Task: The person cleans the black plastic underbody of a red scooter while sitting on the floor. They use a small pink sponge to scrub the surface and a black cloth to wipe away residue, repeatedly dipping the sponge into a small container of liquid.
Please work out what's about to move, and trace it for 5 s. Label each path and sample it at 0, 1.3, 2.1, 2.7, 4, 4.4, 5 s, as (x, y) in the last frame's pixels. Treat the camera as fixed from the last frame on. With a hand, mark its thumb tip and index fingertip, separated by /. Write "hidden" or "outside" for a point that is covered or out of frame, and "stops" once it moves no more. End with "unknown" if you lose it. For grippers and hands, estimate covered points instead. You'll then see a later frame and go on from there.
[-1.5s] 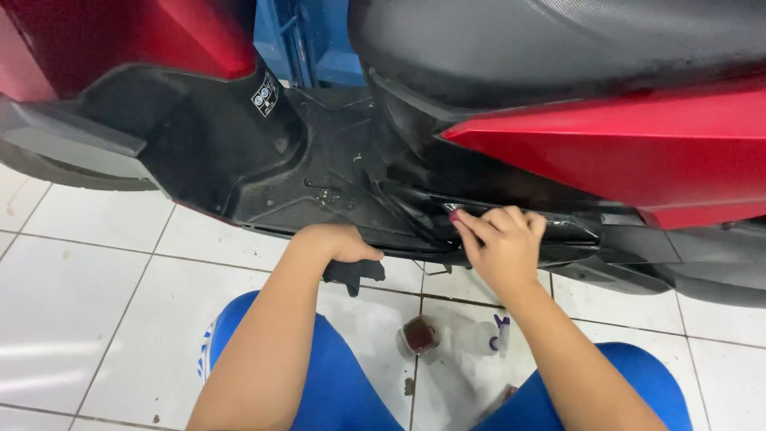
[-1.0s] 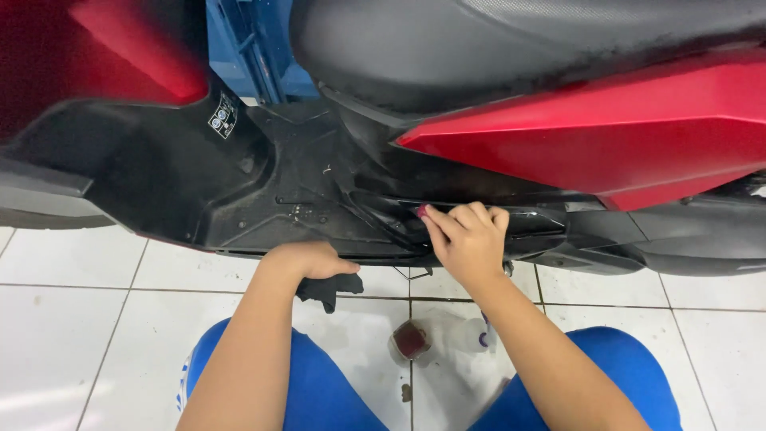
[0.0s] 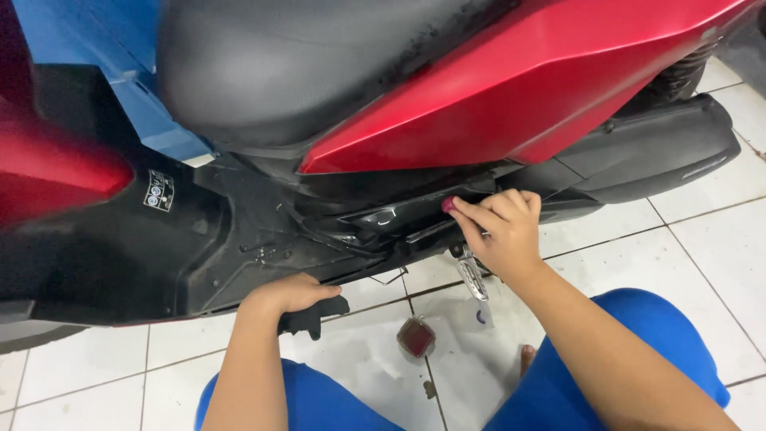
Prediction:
small pink sponge: (449, 205) (446, 230) (473, 210) (415, 287) hidden hidden hidden
black cloth: (310, 316) (315, 315) (319, 312) (313, 314) (276, 333) stops
left hand: (354, 294)/(318, 296) (361, 294)/(322, 296) (359, 288)/(323, 293) (361, 296)/(323, 297) (325, 310)/(290, 315) stops
right hand: (459, 208)/(453, 202) (454, 232)/(446, 231) (479, 214)/(476, 206) (416, 286)/(414, 273) (424, 343)/(424, 347) (428, 344)/(427, 350) (428, 346)/(428, 352)

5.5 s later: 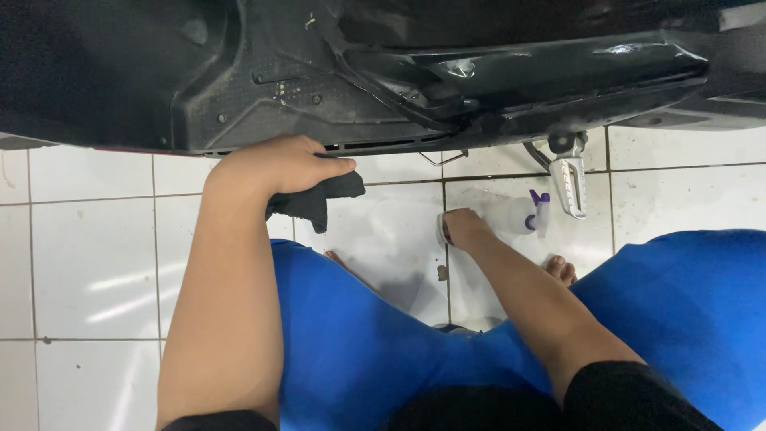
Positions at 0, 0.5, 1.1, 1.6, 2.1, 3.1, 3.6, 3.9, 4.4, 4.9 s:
small pink sponge: hidden hidden hidden hidden hidden (454, 224) (614, 82) (606, 49) (631, 33) (627, 38)
black cloth: (312, 199) (317, 195) (313, 198) (317, 195) (316, 195) (337, 183) (331, 183) (332, 183) (331, 187) (338, 223)
left hand: (364, 171)/(321, 170) (374, 173)/(330, 174) (369, 170)/(320, 167) (375, 168)/(329, 171) (378, 177)/(329, 171) (385, 152)/(337, 141) (388, 156)/(334, 144) (389, 160)/(335, 150) (398, 173)/(337, 169) (385, 210)/(335, 191)
right hand: (455, 230)/(454, 238) (455, 231)/(455, 239) (460, 236)/(460, 244) (462, 232)/(460, 239) (459, 242)/(457, 240) (443, 227)/(446, 214) (592, 94)/(617, 74) (598, 55)/(604, 49) (628, 39)/(636, 32) (624, 44)/(630, 35)

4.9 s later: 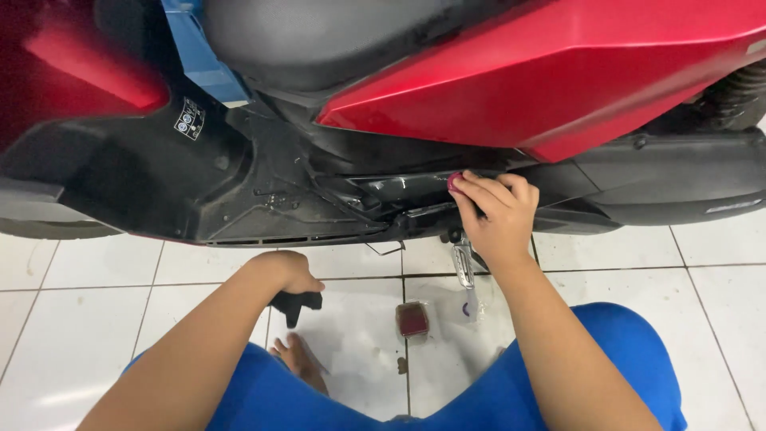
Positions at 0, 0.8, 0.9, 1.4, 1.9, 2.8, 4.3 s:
small pink sponge: (456, 182) (449, 185) (456, 184) (437, 185) (439, 182) (394, 193) (382, 205)
black cloth: (294, 303) (266, 255) (269, 246) (254, 231) (256, 233) (257, 228) (254, 226)
left hand: (330, 292)/(297, 279) (304, 240)/(285, 230) (307, 229)/(288, 221) (297, 200)/(277, 203) (302, 217)/(281, 214) (295, 203)/(270, 202) (294, 202)/(269, 204)
right hand: (457, 185)/(455, 181) (454, 187)/(448, 180) (462, 187)/(457, 178) (442, 189)/(436, 182) (445, 184)/(440, 179) (397, 198)/(392, 193) (386, 208)/(381, 205)

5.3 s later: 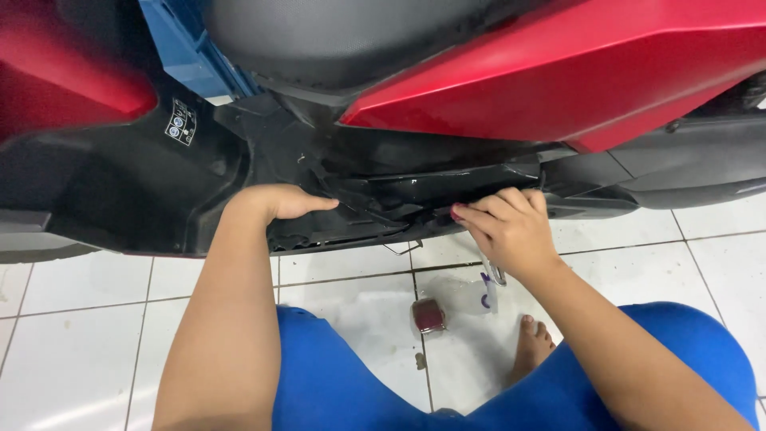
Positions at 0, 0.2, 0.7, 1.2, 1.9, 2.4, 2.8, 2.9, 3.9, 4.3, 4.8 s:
small pink sponge: (456, 213) (443, 217) (429, 227) (451, 221) (459, 221) (491, 213) (507, 206) (498, 211) (519, 176) (512, 176) (529, 168)
left hand: (344, 205)/(306, 202) (344, 206)/(305, 201) (342, 205)/(303, 202) (347, 205)/(307, 204) (348, 204)/(308, 204) (361, 202)/(318, 206) (362, 201)/(323, 206) stops
right hand: (461, 216)/(457, 212) (445, 225)/(442, 224) (433, 233)/(427, 234) (460, 229)/(449, 226) (464, 228)/(458, 227) (497, 214)/(487, 217) (511, 205)/(505, 208) (501, 211)/(494, 215) (517, 179)/(520, 167) (512, 182)/(516, 169) (523, 178)/(525, 173)

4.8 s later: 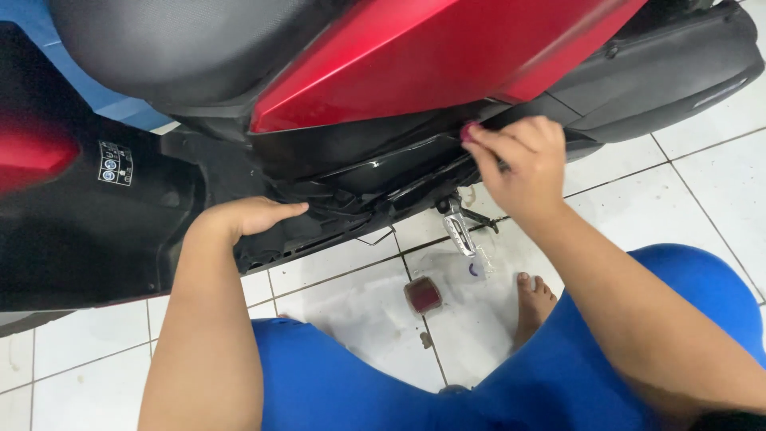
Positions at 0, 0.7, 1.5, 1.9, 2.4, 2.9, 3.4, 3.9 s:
small pink sponge: (468, 132) (499, 117) (462, 170) (453, 191) (427, 207) (420, 207) (419, 205) (421, 214)
black cloth: (267, 247) (265, 245) (262, 249) (264, 247) (264, 247) (264, 247) (262, 249) (252, 257)
left hand: (314, 207)/(284, 217) (312, 205)/(281, 215) (306, 209)/(278, 220) (313, 206)/(282, 217) (311, 207)/(279, 217) (310, 207)/(277, 217) (303, 210)/(273, 218) (293, 215)/(262, 225)
right hand: (465, 143)/(465, 138) (508, 106)/(500, 121) (471, 171)/(465, 170) (460, 187)/(453, 192) (431, 206)/(428, 211) (426, 209)/(421, 211) (425, 208)/(420, 211) (425, 215)/(426, 218)

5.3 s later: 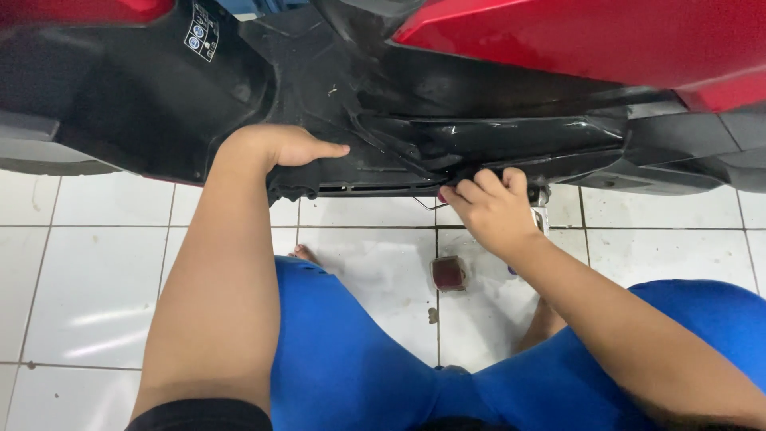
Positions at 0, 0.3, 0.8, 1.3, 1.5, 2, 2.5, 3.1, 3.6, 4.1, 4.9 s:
small pink sponge: (444, 195) (455, 193) (461, 193) (442, 237) (460, 245) (449, 271) hidden hidden hidden hidden (467, 244)
black cloth: (298, 178) (293, 181) (295, 182) (302, 177) (305, 175) (286, 184) (283, 183) (288, 185) (288, 183) (295, 180) (321, 172)
left hand: (355, 150)/(310, 150) (355, 150)/(310, 150) (354, 149)/(311, 153) (363, 150)/(316, 149) (368, 147)/(320, 145) (347, 154)/(308, 151) (342, 153)/(314, 157) (343, 158)/(312, 159) (343, 152)/(316, 153) (349, 151)/(322, 152) (385, 150)/(340, 148)
right hand: (455, 194)/(449, 194) (468, 192)/(464, 194) (470, 194)/(468, 199) (448, 245)/(442, 229) (461, 252)/(458, 236) (445, 271)/(439, 268) (453, 299)/(447, 293) (448, 288)/(446, 292) (457, 295)/(451, 298) (460, 298)/(453, 303) (459, 247)/(471, 235)

